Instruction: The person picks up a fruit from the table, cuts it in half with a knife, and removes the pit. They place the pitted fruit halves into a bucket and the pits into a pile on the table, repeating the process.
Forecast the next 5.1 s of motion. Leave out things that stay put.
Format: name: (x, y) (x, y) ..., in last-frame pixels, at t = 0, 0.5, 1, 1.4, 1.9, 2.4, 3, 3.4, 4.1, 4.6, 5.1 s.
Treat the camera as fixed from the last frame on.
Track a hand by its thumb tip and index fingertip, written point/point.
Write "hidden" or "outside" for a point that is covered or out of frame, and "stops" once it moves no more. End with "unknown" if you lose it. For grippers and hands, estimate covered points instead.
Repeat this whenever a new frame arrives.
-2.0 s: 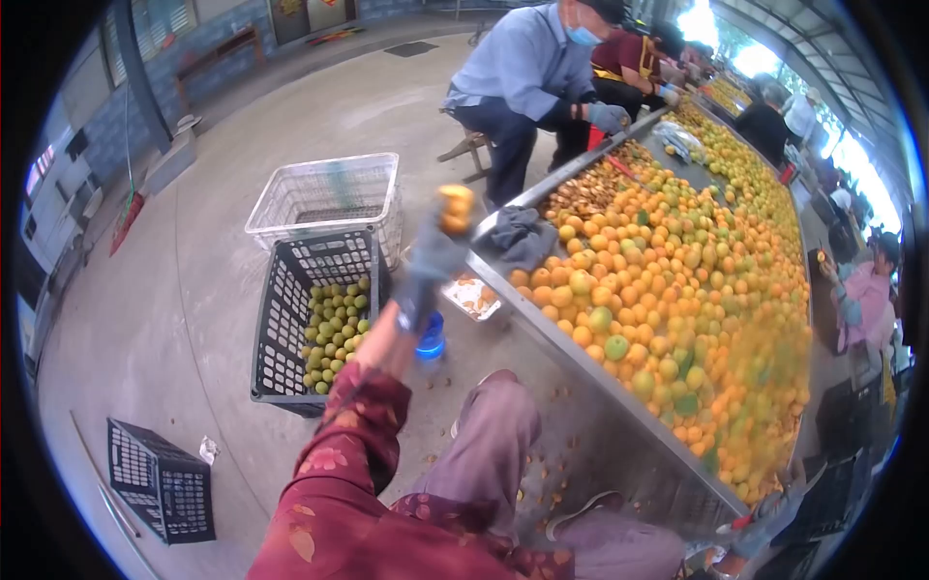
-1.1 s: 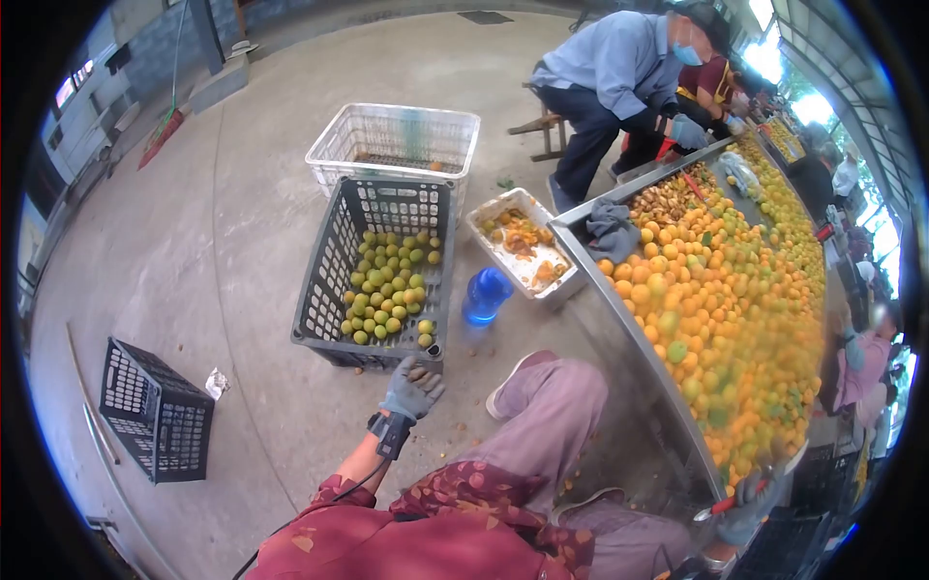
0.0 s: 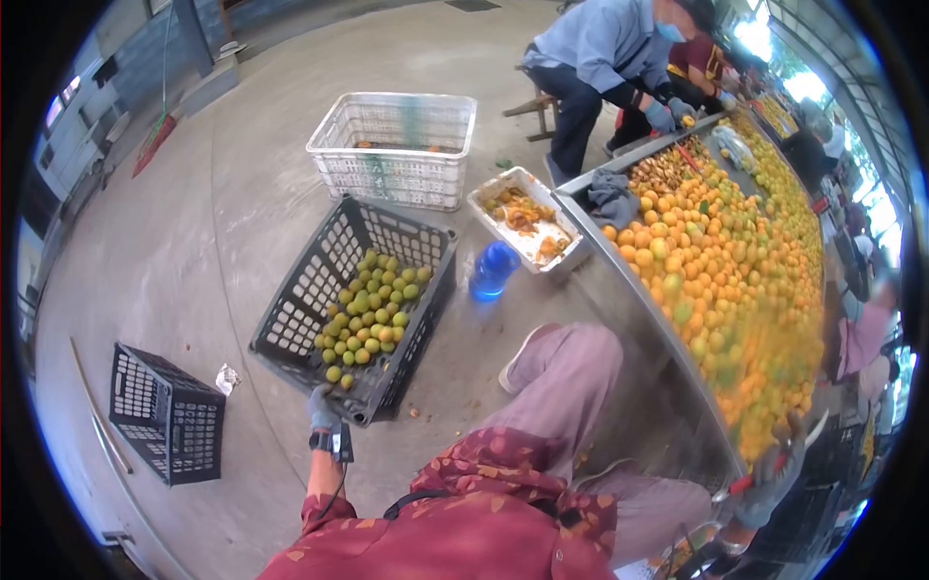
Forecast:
black crate of green fruit: (357, 310) (308, 374) (306, 376) (305, 372) (282, 342) (283, 341) (296, 330) stops
red-handled knife: (772, 464) (745, 452) (735, 460) (740, 480) (719, 510) (707, 500) (722, 476) (764, 399) (755, 391) (742, 389) (738, 388)
left hand: (325, 386)/(329, 384) (268, 452)/(271, 456) (352, 396)/(329, 374) (365, 361)/(358, 341) (330, 296)/(321, 294) (359, 287)/(344, 270) (525, 249)/(532, 225) (666, 256)/(675, 241) (717, 288)/(721, 276) (729, 307)/(733, 298) (732, 309)/(734, 300)
right hand: (783, 443)/(796, 416) (783, 418)/(774, 394) (752, 434)/(759, 411) (779, 453)/(770, 433) (778, 465)/(770, 445) (757, 465)/(750, 450) (763, 444)/(750, 432) (785, 381)/(775, 365) (772, 375)/(758, 363) (763, 370)/(747, 359) (757, 369)/(741, 358)

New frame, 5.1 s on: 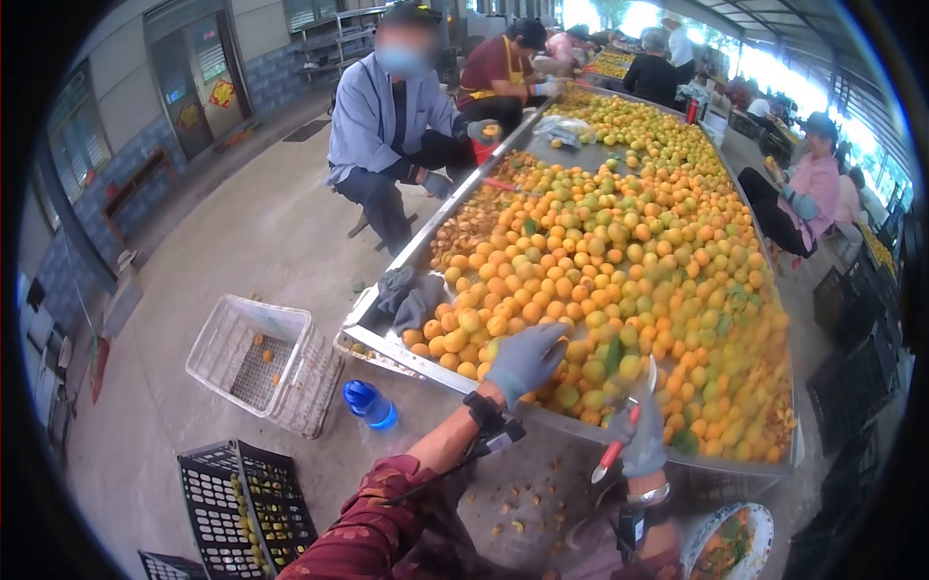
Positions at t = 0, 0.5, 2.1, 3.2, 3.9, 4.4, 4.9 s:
white plastic crate: (263, 364) (263, 364) (263, 364) (263, 364) (273, 374) (280, 380) (290, 390)
blue water bottle: (370, 405) (370, 405) (366, 402) (396, 396) (409, 392) stops
left hand: (564, 345)/(566, 332) (568, 348)/(571, 332) (370, 418)/(343, 398) (393, 412)/(376, 385) unknown
right hand: (646, 386)/(617, 384) (640, 387)/(615, 384) (699, 524)/(714, 507) (700, 515)/(691, 510) unknown

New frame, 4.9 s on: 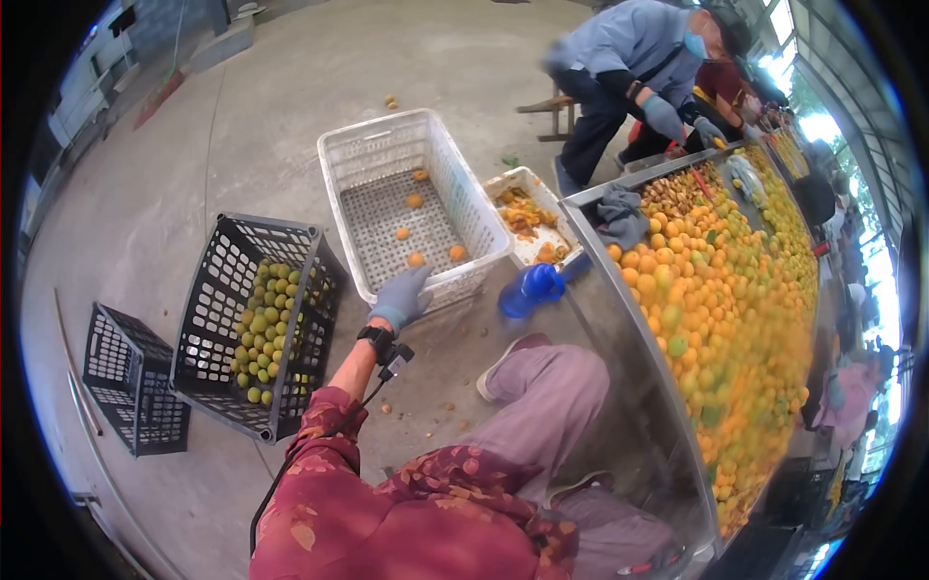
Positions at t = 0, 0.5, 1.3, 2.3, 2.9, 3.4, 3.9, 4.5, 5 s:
red-handled knife: hidden (661, 559) (764, 460) (765, 432) hidden hidden (748, 325) (761, 378) (761, 386)
yellow-green apricot: hidden hidden hidden hidden hidden hidden (737, 331) (744, 355) (745, 355)
left hand: (427, 292)/(427, 266) (548, 316)/(563, 297) (727, 363)/(741, 356) (722, 354)/(731, 348) (723, 416)/(741, 412) (732, 398)/(749, 392) (732, 384)/(745, 374) (745, 370)/(753, 346) (745, 372)/(754, 343)
right hand: (689, 538)/(685, 529) (694, 534)/(690, 523) (783, 448)/(775, 430) (784, 422)/(779, 408) (755, 376)/(758, 369) (719, 339)/(726, 335) (733, 330)/(735, 333) (760, 367)/(750, 361) (760, 389)/(749, 382)

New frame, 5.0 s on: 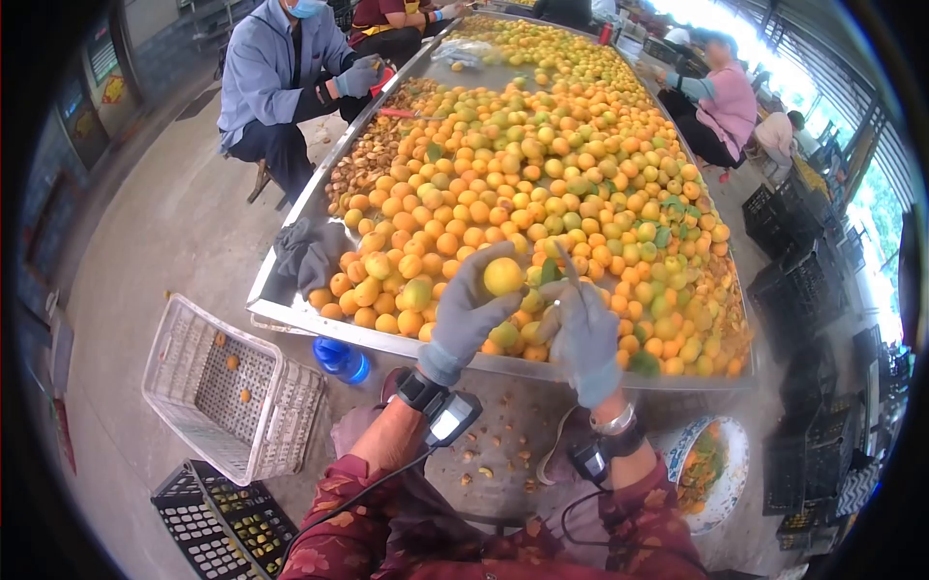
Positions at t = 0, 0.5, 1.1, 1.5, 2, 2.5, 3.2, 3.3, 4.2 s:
red-handled knife: (572, 281) (542, 297) (542, 306) (548, 304) (567, 311) (561, 319) (545, 308) (546, 308) (544, 319)
yellow-green apricot: (502, 277) (515, 284) (521, 288) (526, 287) (538, 293) (524, 289) (521, 289) (523, 289) (525, 298)
left hand: (519, 298)/(508, 246) (525, 309)/(525, 256) (530, 305)/(531, 267) (533, 311)/(537, 268) (544, 314)/(539, 271) (532, 310)/(536, 268) (529, 304)/(534, 269) (527, 304)/(533, 272) (531, 308)/(527, 272)
right hand: (568, 290)/(551, 291) (538, 314)/(541, 314) (534, 318)/(540, 324) (542, 314)/(545, 314) (557, 317)/(552, 333) (547, 327)/(535, 321) (540, 323)/(543, 316) (535, 325)/(540, 319) (533, 339)/(535, 339)

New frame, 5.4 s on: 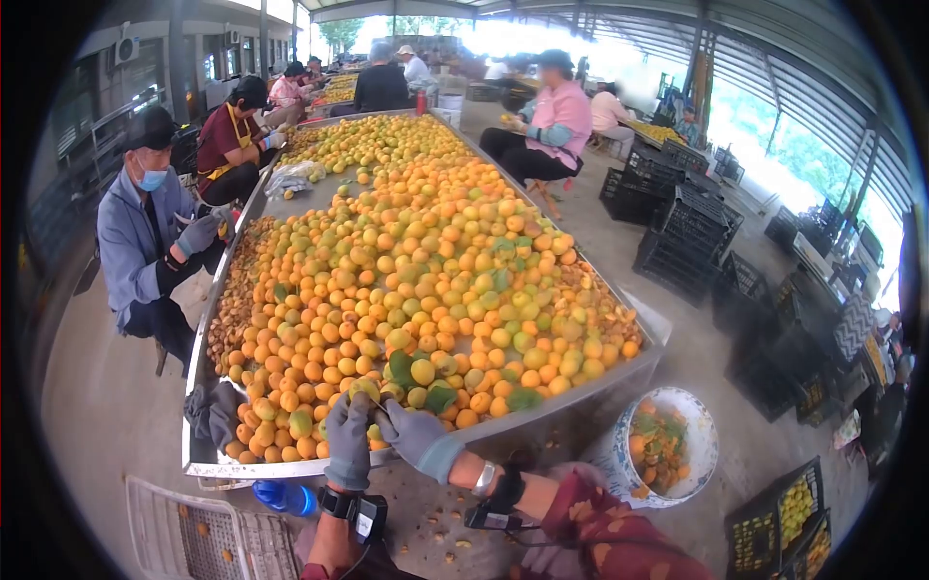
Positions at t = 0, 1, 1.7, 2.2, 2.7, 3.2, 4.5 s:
red-handled knife: (380, 409) (412, 407) (405, 406) (392, 408) (397, 403) (389, 402) (388, 391)
yellow-green apricot: (363, 393) (387, 412) (384, 418) (372, 416) (370, 413) (364, 406) (366, 399)
left hand: (361, 397)/(373, 396) (399, 423)/(381, 390) (404, 430)/(385, 396) (397, 421)/(378, 397) (372, 416)/(375, 401) (361, 406)/(365, 392) (372, 400)/(369, 384)
right hand: (386, 426)/(383, 413) (383, 385)/(384, 393) (375, 396)/(378, 402) (371, 400)/(371, 412) (377, 404)/(376, 407) (369, 390)/(372, 400) (370, 385)/(373, 388)

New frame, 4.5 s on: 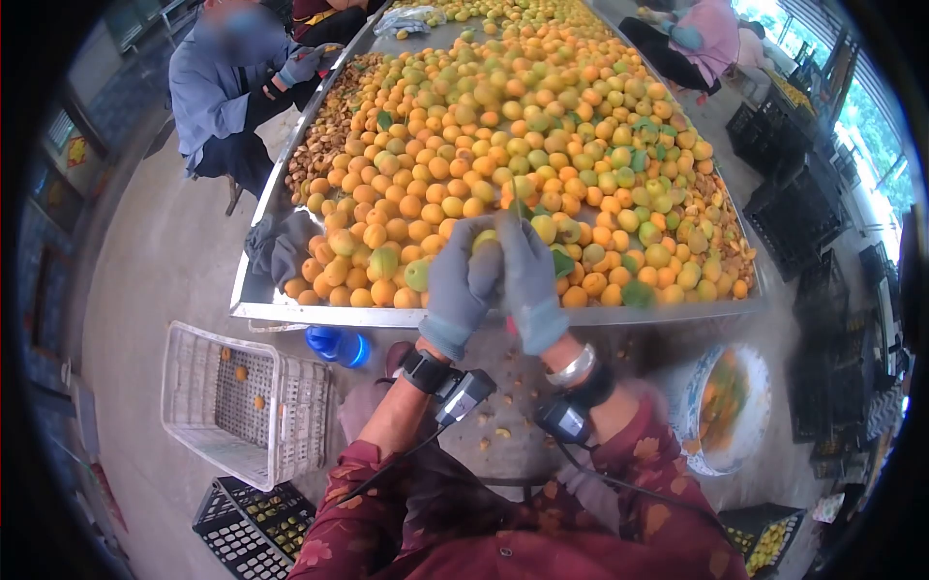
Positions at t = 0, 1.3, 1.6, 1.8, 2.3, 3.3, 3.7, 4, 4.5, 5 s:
red-handled knife: (518, 239) (536, 249) (527, 243) (524, 241) (530, 238) (537, 252) (517, 249) (521, 249) (514, 251) (504, 256)
yellow-green apricot: (486, 244) (484, 253) (485, 259) (487, 256) (497, 249) (503, 266) (477, 262) (472, 267) (470, 267) hidden
yellow-green apricot half: hidden hidden hidden (458, 232) (335, 212) hidden hidden hidden hidden hidden
left hand: (496, 245)/(492, 226) (487, 256)/(494, 234) (453, 236)/(481, 223) (431, 225)/(472, 214) (322, 236)/(334, 210) (516, 294)/(501, 229) (498, 281)/(480, 237) (482, 279)/(472, 245) (476, 278)/(472, 246) (464, 253)/(473, 263)
right hand: (500, 226)/(498, 231) (508, 244)/(502, 253) (505, 226)/(495, 230) (501, 225)/(489, 231) (512, 224)/(488, 225) (527, 229)/(495, 204) (493, 243)/(481, 239) (488, 254)/(481, 254) (482, 247)/(479, 253) (475, 248)/(482, 243)

